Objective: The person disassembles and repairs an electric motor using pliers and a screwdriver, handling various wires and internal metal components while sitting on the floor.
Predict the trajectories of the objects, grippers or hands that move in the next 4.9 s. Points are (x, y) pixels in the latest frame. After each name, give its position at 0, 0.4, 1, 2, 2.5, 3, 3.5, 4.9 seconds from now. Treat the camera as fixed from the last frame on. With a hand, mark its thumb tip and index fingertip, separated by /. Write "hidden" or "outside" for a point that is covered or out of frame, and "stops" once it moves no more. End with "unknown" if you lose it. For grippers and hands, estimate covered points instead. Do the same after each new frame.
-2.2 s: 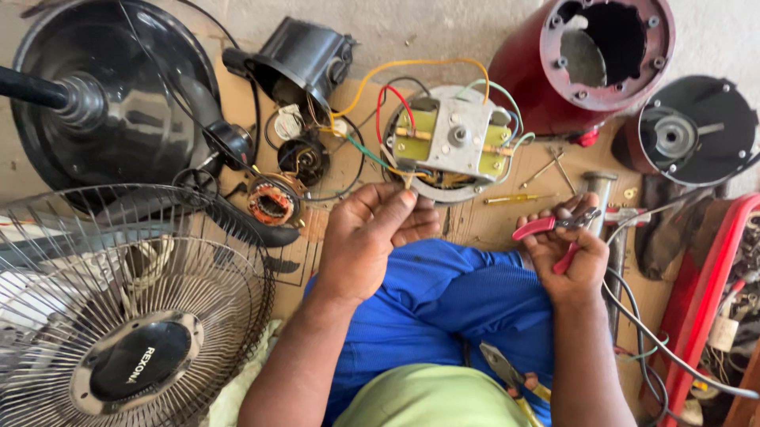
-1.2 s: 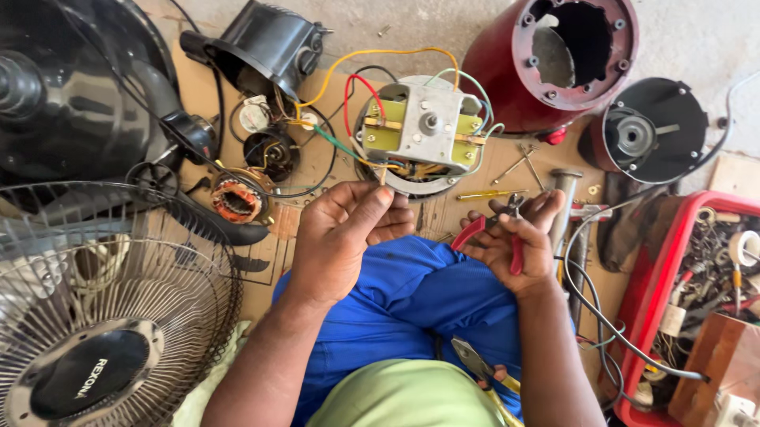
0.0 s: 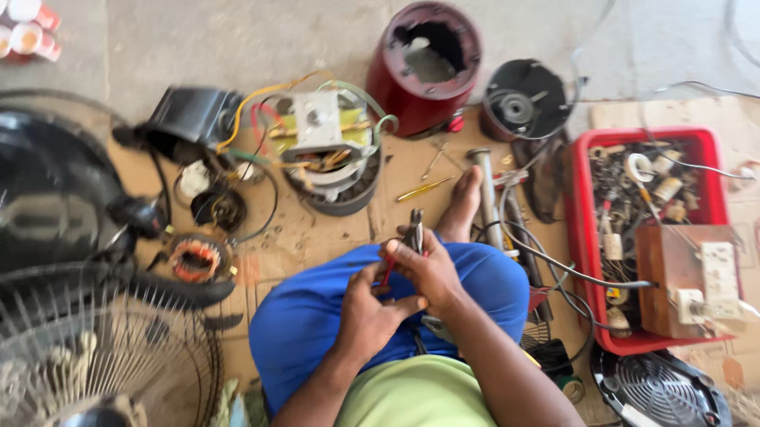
red-handled wire cutter pliers: (407, 243) (419, 241) (402, 242) (390, 240) (328, 221) (316, 210) (318, 207) (315, 220)
left hand: (422, 301)/(391, 265) (426, 311)/(402, 274) (402, 298)/(392, 283) (287, 187)/(292, 184) (273, 187)/(285, 180) (270, 183)/(284, 180) (269, 180)/(283, 186) (284, 173)/(279, 183)
right hand: (395, 240)/(396, 229) (402, 243)/(405, 237) (372, 265)/(375, 266) (370, 276)/(364, 261) (311, 267)/(336, 262) (290, 243)/(323, 246) (299, 250)/(334, 251) (298, 249)/(292, 242)

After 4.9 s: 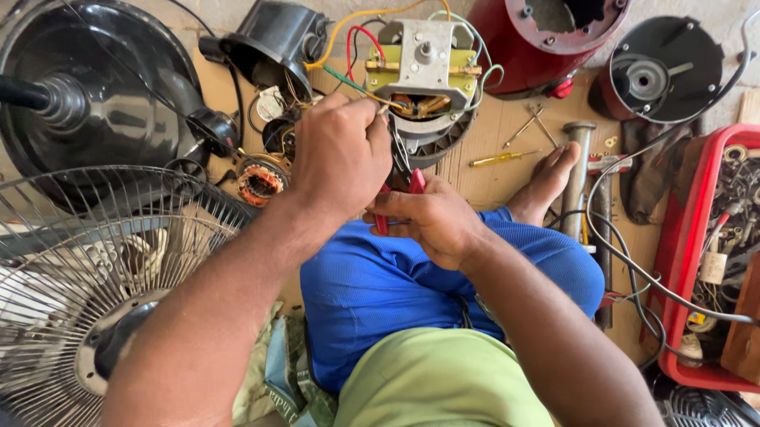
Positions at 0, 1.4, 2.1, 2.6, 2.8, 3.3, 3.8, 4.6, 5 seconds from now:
red-handled wire cutter pliers: (400, 172) (398, 164) (389, 164) (410, 169) (423, 169) (446, 157) (503, 176) (571, 139) (577, 140)
silver electric motor with colored wires: (422, 74) (419, 74) (419, 76) (423, 75) (423, 76) (430, 89) (464, 100) (476, 132) (480, 130)
left hand: (382, 112)/(373, 123) (378, 111)/(370, 117) (381, 107)/(383, 111) (377, 109)/(381, 120) (376, 115)/(381, 119) (393, 145)/(393, 144) (419, 155)/(413, 155) (412, 168)/(421, 179) (428, 146)/(463, 156)
right hand: (378, 200)/(371, 191) (367, 196)/(379, 197) (366, 200)/(363, 185) (388, 208)/(392, 198) (405, 214)/(416, 207) (471, 219)/(455, 212) (516, 236)/(513, 226) (520, 144)/(519, 140) (528, 154)/(529, 147)

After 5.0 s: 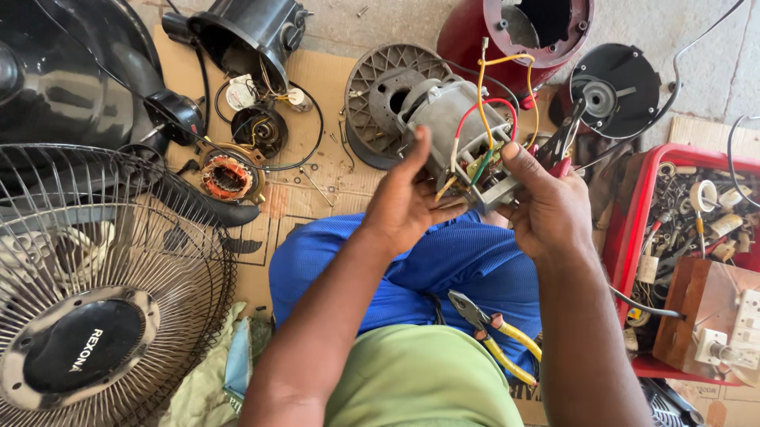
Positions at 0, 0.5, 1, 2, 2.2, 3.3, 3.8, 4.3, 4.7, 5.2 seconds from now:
red-handled wire cutter pliers: (559, 142) (587, 149) (503, 124) (490, 137) (499, 167) (434, 173) (424, 178) stops
silver electric motor with colored wires: (462, 130) (479, 98) (427, 71) (424, 79) (427, 78) (407, 79) stops
left hand: (418, 141)/(448, 155) (478, 133)/(474, 117) (445, 66)/(428, 75) (413, 116)/(415, 139) (413, 123)/(418, 131) (405, 135)/(411, 134) (398, 136)/(399, 131) (399, 134)/(405, 137) stops
right hand: (515, 152)/(514, 147) (545, 156)/(527, 141) (463, 130)/(460, 116) (453, 156)/(453, 148) (461, 181)/(466, 178) (412, 201)/(432, 223) (399, 198)/(416, 221) (401, 205)/(411, 220) (401, 204)/(407, 217) (401, 207)/(427, 220)

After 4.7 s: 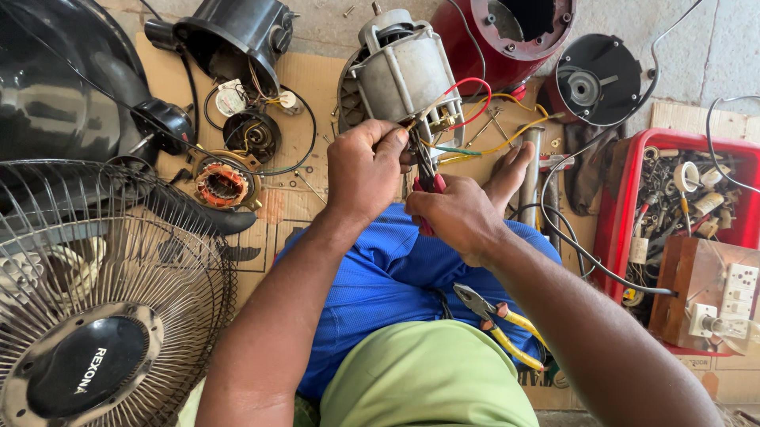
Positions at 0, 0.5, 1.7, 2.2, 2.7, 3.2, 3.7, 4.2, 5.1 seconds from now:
red-handled wire cutter pliers: (426, 174) (430, 171) (422, 172) (419, 175) (423, 176) (428, 167) (422, 168) (422, 172) (492, 165)
silver electric motor with colored wires: (405, 78) (405, 76) (407, 77) (404, 78) (405, 78) (401, 81) (388, 82) (387, 83) (402, 78)
left hand: (402, 131)/(408, 134) (402, 132)/(408, 133) (391, 125)/(399, 145) (390, 125)/(396, 145) (388, 131)/(393, 144) (394, 141)/(395, 135) (382, 141)/(382, 137) (383, 142)/(381, 134) (400, 124)/(403, 130)
right hand: (407, 200)/(413, 213) (408, 203)/(434, 215) (405, 203)/(418, 214) (403, 203)/(412, 211) (406, 204)/(414, 211) (411, 201)/(442, 220) (415, 213)/(419, 218) (412, 204)/(434, 219) (479, 198)/(488, 203)

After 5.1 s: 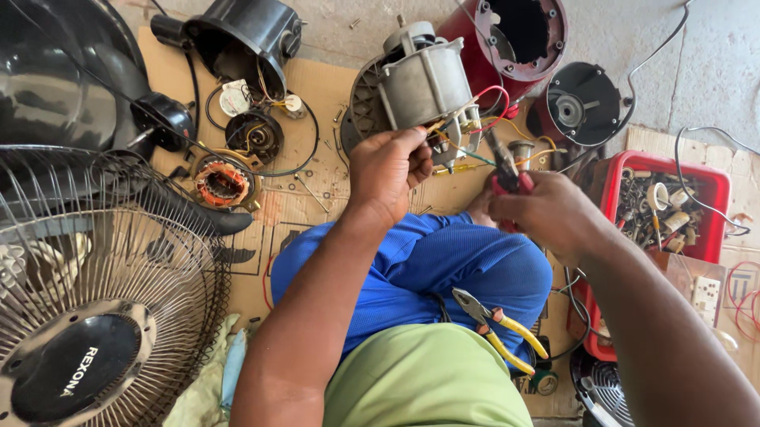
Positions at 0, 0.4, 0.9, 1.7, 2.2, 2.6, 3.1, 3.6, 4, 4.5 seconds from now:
red-handled wire cutter pliers: (507, 172) (511, 112) (571, 136) (449, 157) (447, 156) (443, 156) (435, 151) (440, 159) (432, 159) (436, 170)
silver electric motor with colored wires: (426, 87) (427, 84) (426, 87) (412, 88) (408, 90) (403, 90) stops
left hand: (421, 129)/(423, 135) (415, 131)/(420, 138) (418, 137)/(424, 141) (408, 138)/(419, 138) (406, 143)/(414, 137) (402, 143)/(409, 136) (401, 146)/(404, 135) (398, 136)/(410, 139) stops
right hand: (495, 202)/(502, 208) (473, 134)/(484, 139) (526, 172)/(536, 172) (454, 197)/(471, 211) (466, 206)/(459, 204) (466, 204)/(459, 200) (443, 190)/(472, 201) (446, 190)/(472, 214) (430, 182)/(444, 199) (430, 183)/(443, 202)

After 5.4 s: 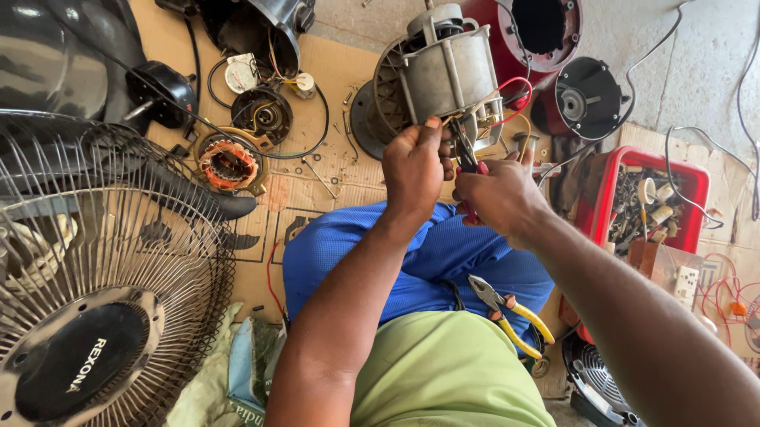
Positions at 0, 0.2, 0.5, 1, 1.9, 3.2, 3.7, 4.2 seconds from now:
red-handled wire cutter pliers: (468, 161) (471, 159) (470, 158) (545, 147) (543, 126) (629, 175) (608, 191) (605, 197)
silver electric motor with colored wires: (450, 74) (450, 73) (449, 75) (453, 75) (477, 73) (497, 69) (559, 53) (496, 55)
left hand: (434, 116)/(449, 136) (437, 117)/(449, 135) (436, 117)/(447, 131) (428, 115)/(442, 130) (464, 119)/(463, 124) (519, 74)/(479, 73) (512, 34)/(555, 44) (459, 61)/(501, 46)
right hand: (461, 181)/(460, 197) (462, 179)/(463, 195) (465, 178)/(469, 193) (511, 165)/(515, 155) (488, 138)/(517, 126) (667, 171)/(617, 156) (648, 185)/(577, 166) (647, 186)/(574, 170)

